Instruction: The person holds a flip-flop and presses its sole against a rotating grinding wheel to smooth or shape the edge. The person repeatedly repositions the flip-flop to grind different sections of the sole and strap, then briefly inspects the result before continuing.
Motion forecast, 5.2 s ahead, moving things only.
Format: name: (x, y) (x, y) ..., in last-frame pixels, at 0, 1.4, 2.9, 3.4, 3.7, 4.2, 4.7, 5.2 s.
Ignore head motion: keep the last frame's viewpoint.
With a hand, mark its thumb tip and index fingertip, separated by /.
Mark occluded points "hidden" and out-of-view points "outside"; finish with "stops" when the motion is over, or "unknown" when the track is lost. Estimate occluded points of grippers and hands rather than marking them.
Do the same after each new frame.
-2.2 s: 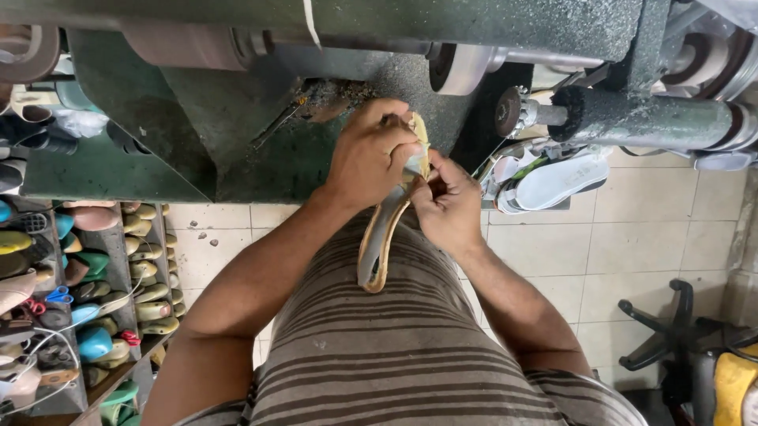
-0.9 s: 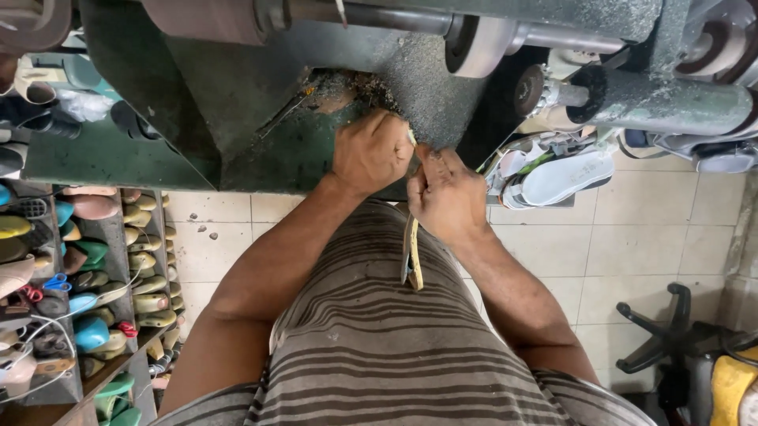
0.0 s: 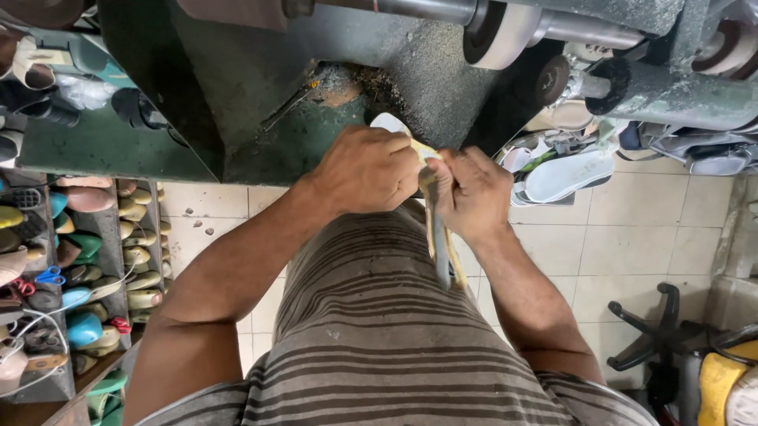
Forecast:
grey flip-flop sole with yellow edging: (436, 213) (402, 231) (572, 379) (599, 385) (607, 371) (562, 357) (540, 360) (570, 338)
left hand: (412, 155)/(386, 179) (378, 182)/(363, 198) (586, 374)/(554, 370) (585, 394)/(554, 396) (566, 368)/(533, 380) (571, 353)/(604, 329) (532, 339)/(515, 346) (472, 356)/(445, 336)
right hand: (436, 164)/(435, 161) (412, 172)/(404, 176) (575, 386)/(577, 357) (666, 359)/(646, 358) (668, 336)/(645, 331) (631, 328)/(610, 320) (595, 327)/(575, 321) (630, 324)/(617, 314)

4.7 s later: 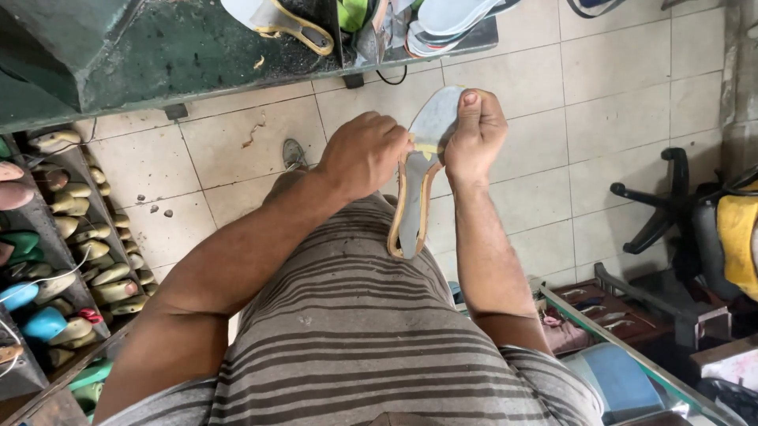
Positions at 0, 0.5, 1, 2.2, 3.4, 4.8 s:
grey flip-flop sole with yellow edging: (425, 166) (485, 153) (400, 102) outside outside outside
left hand: (409, 142)/(389, 156) (344, 184)/(321, 179) (379, 101)/(358, 91) outside outside outside
right hand: (474, 95)/(453, 101) (543, 102)/(528, 99) (452, 95)/(441, 88) outside outside outside

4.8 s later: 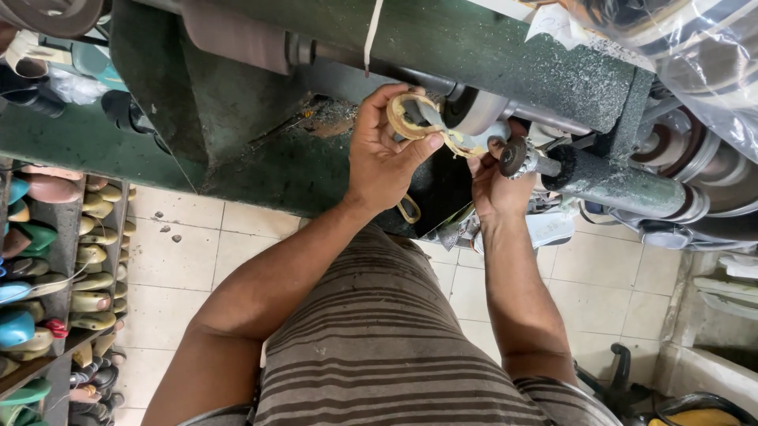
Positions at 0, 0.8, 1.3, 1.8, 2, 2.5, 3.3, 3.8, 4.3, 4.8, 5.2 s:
grey flip-flop sole with yellow edging: (444, 128) (379, 190) (383, 206) (385, 194) (390, 170) (451, 149) (453, 141) (431, 161) (393, 160) (390, 185) (390, 193)
left hand: (438, 137)/(403, 88) (354, 195)/(347, 166) (378, 175)/(389, 176) (377, 167)/(380, 162) (367, 150)/(366, 151) (423, 144)/(419, 117) (422, 129)/(419, 109) (398, 169)/(390, 100) (375, 195)/(342, 131) (408, 185)/(400, 158) (404, 138)/(387, 145)
right hand: (494, 136)/(506, 120) (440, 176)/(458, 158) (436, 196)/(452, 175) (436, 182)/(455, 164) (401, 232)/(409, 191) (536, 175)/(500, 171) (535, 171)/(498, 169) (509, 178)/(491, 156) (453, 163)/(457, 135) (405, 199)/(409, 161) (374, 229)/(385, 186)

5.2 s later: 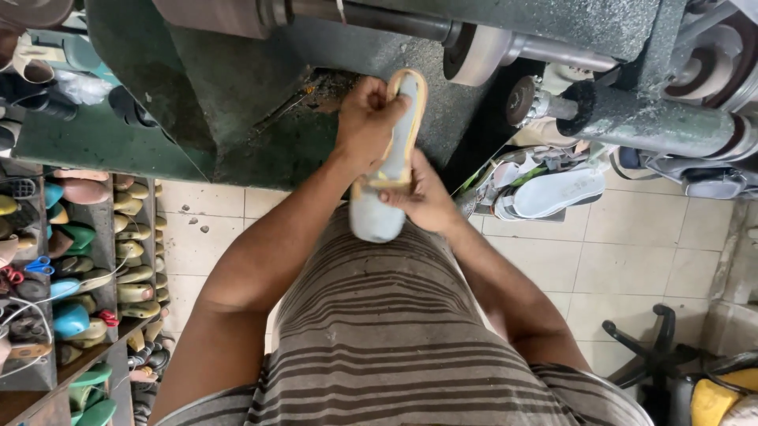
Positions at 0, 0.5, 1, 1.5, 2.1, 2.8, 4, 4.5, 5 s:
grey flip-flop sole with yellow edging: (393, 160) (414, 155) (429, 108) (431, 125) (430, 113) (431, 109) (431, 149) (390, 188) (354, 239)
left hand: (404, 98)/(386, 108) (425, 79)/(410, 66) (424, 48)/(418, 44) (427, 66)/(418, 52) (420, 56)/(413, 48) (419, 57)/(409, 37) (427, 90)/(408, 61) (404, 137)/(399, 97) (383, 195)/(388, 153)
right hand: (380, 199)/(387, 152) (441, 191)/(424, 147) (469, 132)/(444, 106) (468, 157)/(437, 118) (469, 138)/(436, 103) (469, 134)/(452, 102) (467, 183)/(453, 142) (429, 179)/(445, 149) (390, 192)/(394, 197)

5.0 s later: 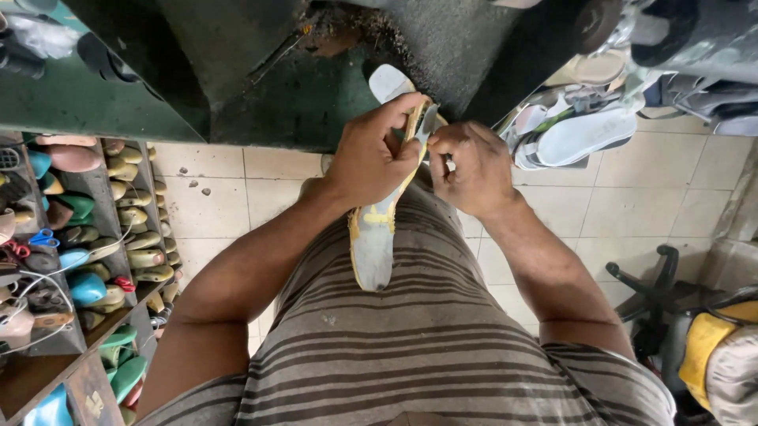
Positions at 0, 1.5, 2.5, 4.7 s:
grey flip-flop sole with yellow edging: (385, 199) (441, 231) (444, 256) hidden
left hand: (415, 146)/(422, 95) (466, 194)/(455, 197) (451, 218)/(454, 191) unknown
right hand: (424, 143)/(431, 148) (510, 302)/(501, 317) (484, 300)/(487, 267) (511, 289)/(509, 268)

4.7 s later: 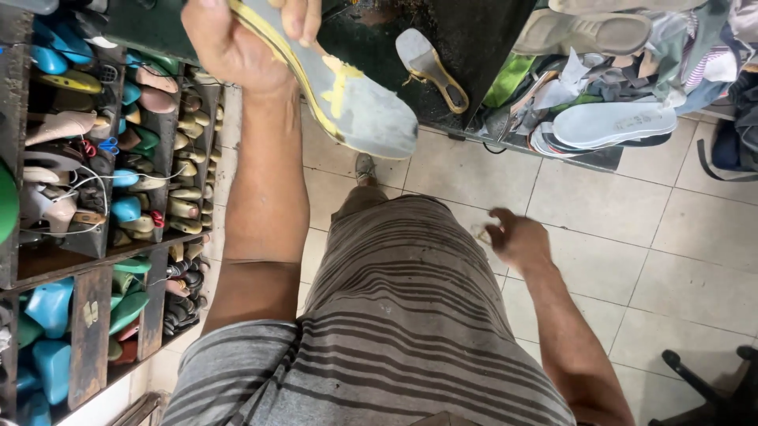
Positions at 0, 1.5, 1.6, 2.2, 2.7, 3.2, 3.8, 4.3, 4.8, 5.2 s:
grey flip-flop sole with yellow edging: hidden (352, 8) (350, 10) (362, 14) (380, 41) (378, 58) (372, 44) (373, 39) (364, 15) (376, 25)
right hand: (488, 229)/(491, 212) (377, 50)/(377, 40) (370, 43)/(370, 42) (381, 38)/(379, 30) (399, 84)/(391, 71) (450, 16)/(438, 7) (394, 82)/(387, 63) (374, 71)/(386, 59) (385, 39)/(390, 48) (387, 31)/(398, 51)

